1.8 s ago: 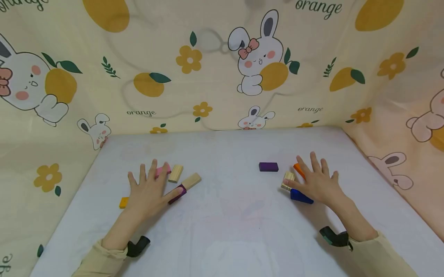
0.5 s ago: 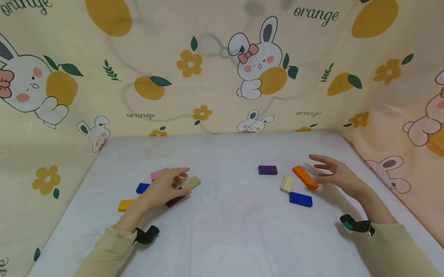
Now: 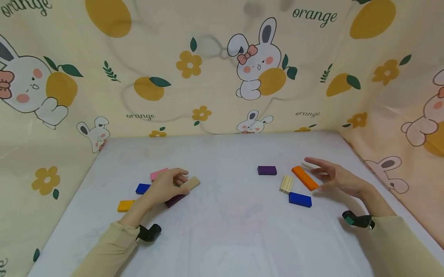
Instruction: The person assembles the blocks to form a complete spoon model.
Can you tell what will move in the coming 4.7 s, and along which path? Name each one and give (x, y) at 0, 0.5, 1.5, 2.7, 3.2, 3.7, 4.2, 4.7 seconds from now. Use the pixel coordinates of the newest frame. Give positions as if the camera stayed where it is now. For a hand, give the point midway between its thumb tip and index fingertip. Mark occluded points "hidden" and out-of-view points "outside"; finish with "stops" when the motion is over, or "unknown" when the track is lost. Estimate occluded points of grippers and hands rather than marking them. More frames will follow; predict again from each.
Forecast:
long orange block: (305, 178) (305, 178) (305, 180) (287, 171) (245, 196) (234, 194) stops
right hand: (315, 174) (311, 176) (309, 177) (290, 169) (249, 193) (237, 193) stops

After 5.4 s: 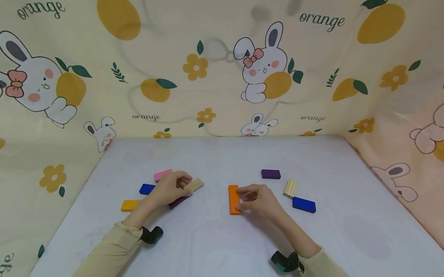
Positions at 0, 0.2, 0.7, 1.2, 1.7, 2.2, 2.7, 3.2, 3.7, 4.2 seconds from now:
plain tan wooden block: (194, 185) (194, 185) (194, 185) (198, 183) (212, 176) (225, 177) (225, 177) (229, 181) stops
left hand: (196, 186) (197, 186) (197, 186) (200, 183) (216, 175) (228, 176) (227, 176) (230, 180) stops

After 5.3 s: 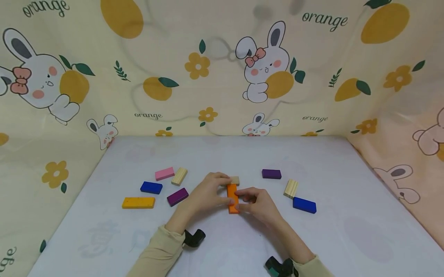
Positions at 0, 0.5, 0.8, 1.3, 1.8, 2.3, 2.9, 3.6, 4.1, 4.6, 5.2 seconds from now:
blue block: (304, 205) (304, 205) (304, 205) (304, 205) (304, 205) (304, 205) (305, 207) (304, 208) (298, 208) (272, 208) (245, 225)
right hand: (240, 200) (239, 200) (240, 200) (284, 190) (315, 197) (311, 204) (309, 204) (307, 204) (301, 205) (276, 207) (248, 224)

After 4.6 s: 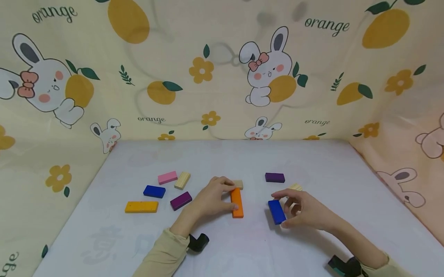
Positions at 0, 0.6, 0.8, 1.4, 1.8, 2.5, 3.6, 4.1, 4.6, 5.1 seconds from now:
blue block: (277, 212) (249, 229) (248, 229) (242, 228) stops
right hand: (281, 210) (253, 228) (251, 229) (248, 225) (246, 225) (245, 227) (279, 189) (299, 186) (298, 189) (295, 192)

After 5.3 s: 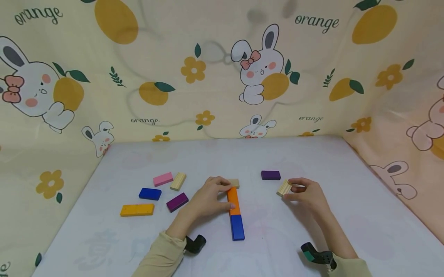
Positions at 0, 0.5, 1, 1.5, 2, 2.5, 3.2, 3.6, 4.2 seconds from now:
striped pale wooden block: (284, 189) (285, 189) (284, 189) (285, 190) (283, 190) (278, 190) (258, 197) (247, 223) (247, 251)
right hand: (290, 190) (289, 191) (290, 190) (290, 191) (288, 191) (283, 189) (263, 199) (250, 223) (251, 252)

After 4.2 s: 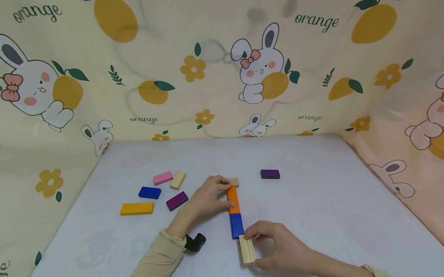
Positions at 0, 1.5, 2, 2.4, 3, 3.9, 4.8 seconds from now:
right hand: (251, 250) (243, 250) (244, 250) (244, 226) (244, 211) (240, 218) (239, 220)

